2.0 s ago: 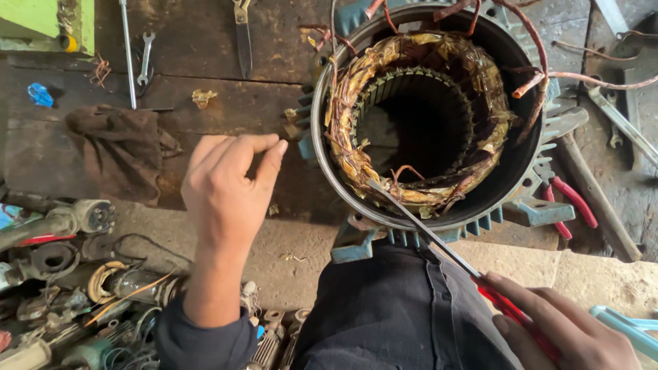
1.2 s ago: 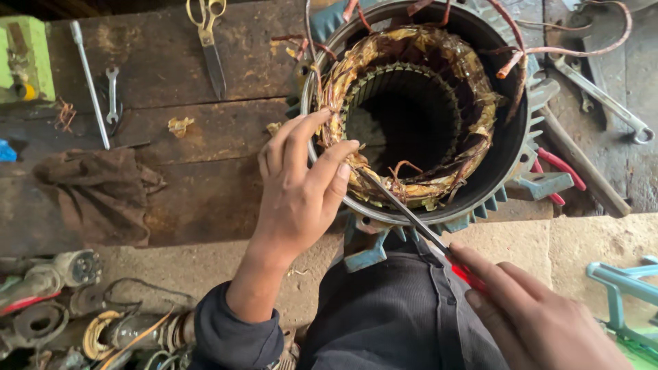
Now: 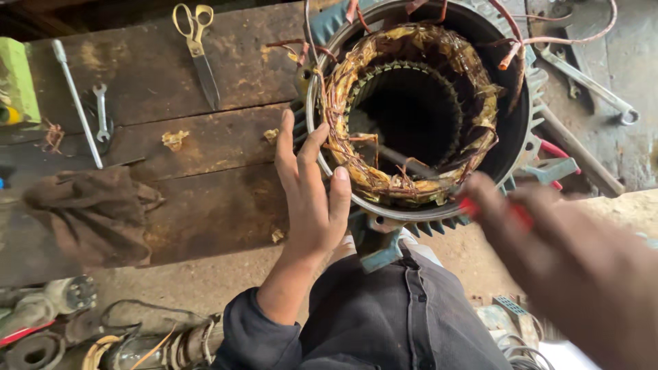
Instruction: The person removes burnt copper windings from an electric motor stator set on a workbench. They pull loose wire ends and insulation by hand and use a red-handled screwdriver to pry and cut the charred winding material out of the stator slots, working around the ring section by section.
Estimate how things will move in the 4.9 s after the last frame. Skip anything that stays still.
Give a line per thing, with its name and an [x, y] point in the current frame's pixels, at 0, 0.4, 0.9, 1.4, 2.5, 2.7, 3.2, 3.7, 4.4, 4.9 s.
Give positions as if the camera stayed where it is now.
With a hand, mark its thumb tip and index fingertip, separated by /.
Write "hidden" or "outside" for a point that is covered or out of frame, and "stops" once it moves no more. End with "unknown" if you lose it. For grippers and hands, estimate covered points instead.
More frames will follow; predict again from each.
red-handled screwdriver: [452, 190] [407, 210] [458, 96] [636, 193] [547, 139] [544, 133] [546, 153] [567, 135] outside [640, 66]
electric motor stator in blue finned housing: [414, 111] [420, 114] [416, 113] [421, 106] [410, 105] [403, 105] [404, 107] [420, 106] [383, 115] [371, 121]
left hand: [342, 170]/[320, 128] [339, 168]/[321, 128] [340, 168]/[320, 126] [362, 162]/[355, 123] [368, 145]/[356, 123] [367, 134]/[350, 123] [387, 130]/[353, 149] [366, 174]/[356, 161] [287, 2]/[292, 1] [296, 9]/[292, 3]
right hand: [501, 227]/[478, 184] [448, 270]/[438, 228] [497, 104]/[505, 82] [644, 211]/[633, 202] [578, 166]/[565, 152] [580, 166]/[559, 148] [552, 198]/[531, 177] [548, 183]/[545, 169] [631, 129]/outside [579, 131]/[591, 115]

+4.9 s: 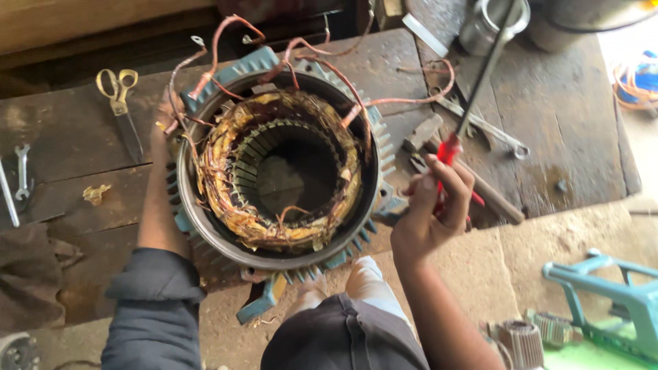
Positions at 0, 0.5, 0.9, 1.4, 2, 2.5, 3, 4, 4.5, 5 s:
red-handled screwdriver: [463, 123] [386, 0] [366, 2] [431, 233] [426, 265] [362, 262] [414, 284] [469, 228] [471, 229] [452, 204]
left hand: [193, 77]/[192, 72] [129, 230]/[151, 210] [230, 307]/[195, 298] [301, 279]/[266, 251] [314, 280]/[285, 263] [311, 284]/[280, 272] [294, 291]/[275, 288] [266, 238]/[267, 223] [276, 224]/[261, 223] [275, 196]/[259, 196]
right hand: [430, 177]/[437, 164] [379, 37]/[378, 31] [389, 56]/[387, 19] [477, 254]/[450, 225] [469, 272]/[438, 259] [398, 307]/[375, 276] [464, 321]/[426, 291] [481, 288]/[490, 251] [482, 283]/[492, 249] [468, 259]/[477, 224]

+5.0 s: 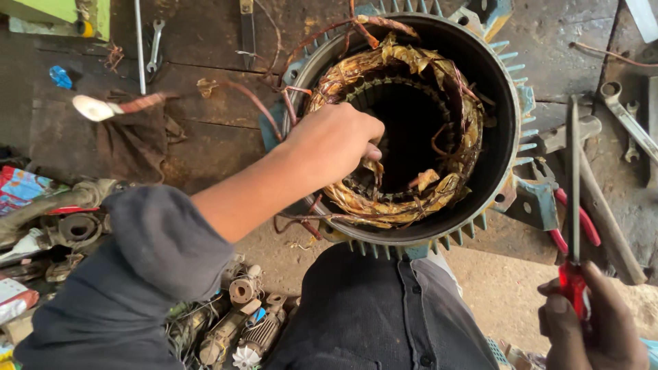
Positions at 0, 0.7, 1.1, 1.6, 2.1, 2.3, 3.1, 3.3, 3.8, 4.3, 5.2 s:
red-handled screwdriver: [574, 236] [448, 273] [425, 263] [421, 262] [412, 263] [420, 261] [484, 243] [483, 258] [497, 265] [487, 255] [488, 255]
left hand: [376, 153]/[359, 147] [339, 160]/[329, 146] [289, 153]/[278, 124] [285, 171]/[281, 138] [285, 168]/[284, 132] [285, 168]/[283, 131] [331, 180]/[338, 171] [327, 160]/[324, 161] [345, 154]/[336, 150] [360, 117]/[365, 119] [335, 165]/[323, 154]
right hand: [562, 303]/[596, 272] [487, 331]/[484, 295] [454, 321]/[444, 280] [446, 321]/[436, 280] [423, 320]/[440, 276] [436, 320]/[449, 298] [471, 308]/[484, 285] [464, 318]/[476, 289] [477, 323]/[488, 300] [476, 312]/[489, 289] [480, 311]/[494, 283]

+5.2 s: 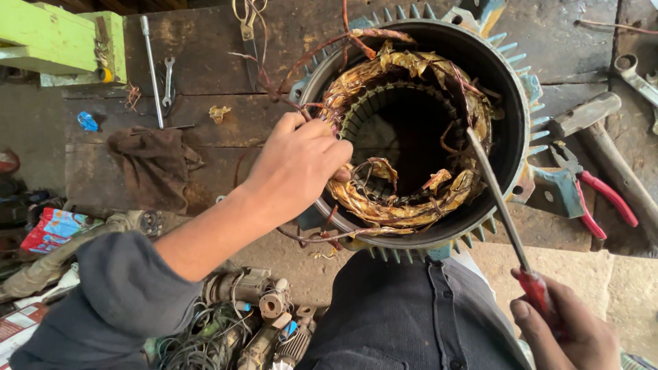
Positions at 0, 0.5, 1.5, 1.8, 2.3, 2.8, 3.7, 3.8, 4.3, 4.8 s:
red-handled screwdriver: [516, 247] [514, 257] [515, 249] [510, 247] [474, 257] [439, 252] [593, 319] [601, 307] [573, 233] [508, 238]
left hand: [347, 174]/[335, 165] [352, 153]/[354, 143] [108, 55]/outside [203, 138]/[196, 122] [353, 175]/[350, 164] [350, 163]/[354, 144] [387, 193]/[361, 189] [392, 183]/[370, 179] [308, 174]/[308, 138] [315, 174]/[301, 171]
right hand: [516, 306]/[527, 276] [517, 313]/[528, 284] [521, 307]/[533, 279] [518, 305]/[533, 274] [508, 316]/[505, 261] [454, 307]/[464, 262] [605, 363]/[628, 332] [615, 356]/[642, 326] [599, 296]/[611, 258] [542, 277]/[542, 232]

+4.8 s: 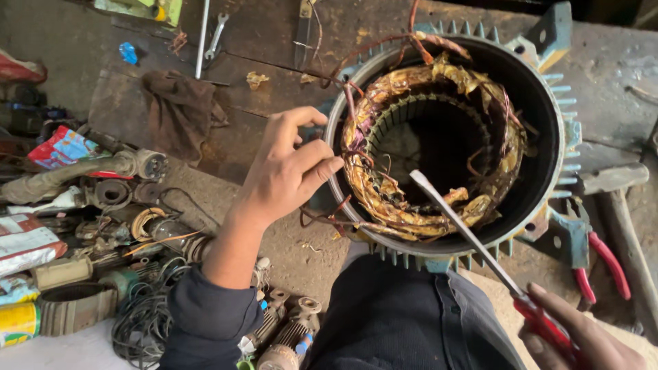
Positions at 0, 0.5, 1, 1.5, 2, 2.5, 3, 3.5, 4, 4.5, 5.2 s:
red-handled screwdriver: [504, 277] [451, 273] [442, 318] [383, 305] [382, 298] [383, 247] [378, 230] [396, 234] [511, 250] [601, 262] [557, 193]
electric motor stator in blue finned housing: [442, 146] [448, 153] [449, 158] [449, 161] [442, 156] [438, 155] [443, 161] [426, 168] [446, 159] [458, 154] [432, 148]
left hand: [341, 163]/[328, 156] [357, 188]/[363, 162] [346, 207]/[359, 189] [351, 198]/[349, 188] [339, 183]/[335, 170] [341, 178]/[339, 151] [364, 169]/[362, 161] [389, 205]/[379, 181] [512, 101]/[461, 128] [501, 121]/[501, 101] [353, 175]/[357, 159]
right hand: [526, 324]/[539, 281] [462, 345]/[480, 294] outside/[474, 337] [377, 369]/[390, 326] [350, 361]/[369, 351] [350, 299]/[377, 287] [359, 285]/[374, 298] [359, 287]/[366, 294] outside [577, 303]/[594, 311] [556, 229]/[575, 220]

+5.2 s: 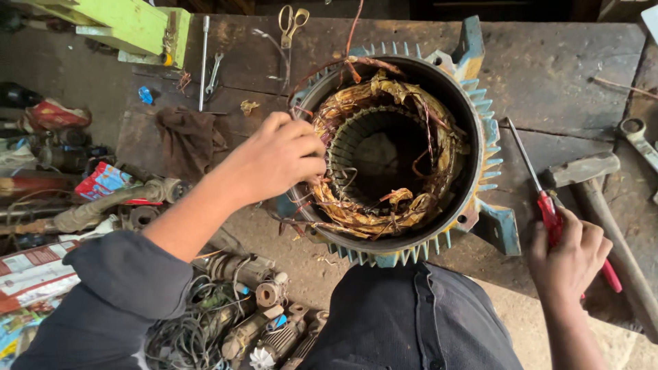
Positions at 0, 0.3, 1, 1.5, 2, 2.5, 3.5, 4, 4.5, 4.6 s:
red-handled screwdriver: [539, 188] [530, 188] [531, 191] [531, 185] stops
left hand: [315, 184]/[317, 170] [353, 156]/[338, 149] [303, 154]/[328, 146] [308, 133]/[294, 133] [302, 121]/[304, 128] [334, 140]/[323, 106] [310, 123]/[319, 139] [330, 141]/[333, 166] [325, 126]/[315, 139] [351, 127]/[338, 132]
right hand: [542, 224]/[559, 214] [534, 226]/[546, 210] [535, 229]/[547, 214] [532, 221]/[546, 207] [528, 211]/[549, 201] [526, 217]/[547, 202] [528, 214]/[547, 203] [527, 214]/[545, 207] [529, 211]/[547, 201] [529, 211]/[549, 201]

